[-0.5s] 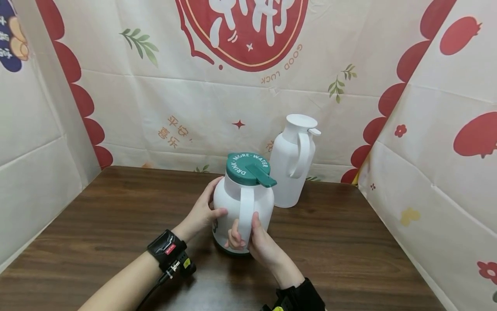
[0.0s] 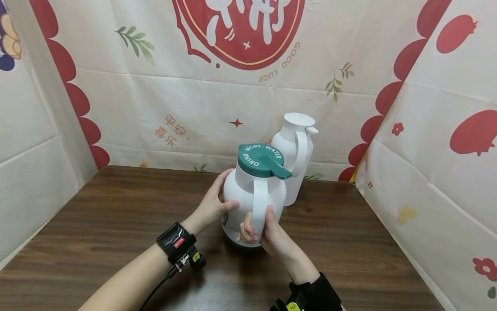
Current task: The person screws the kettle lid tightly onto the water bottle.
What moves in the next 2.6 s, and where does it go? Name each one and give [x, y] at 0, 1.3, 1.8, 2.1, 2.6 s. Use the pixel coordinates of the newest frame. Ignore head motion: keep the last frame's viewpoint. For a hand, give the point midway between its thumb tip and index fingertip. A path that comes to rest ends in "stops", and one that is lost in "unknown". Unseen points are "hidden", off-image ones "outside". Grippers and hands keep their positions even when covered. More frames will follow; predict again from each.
white kettle with green lid: [254, 199] [304, 211] [307, 214] [308, 215] hidden
left hand: [246, 184] [294, 193] [297, 199] [298, 200] unknown
right hand: [270, 220] [330, 231] [334, 237] [336, 238] unknown

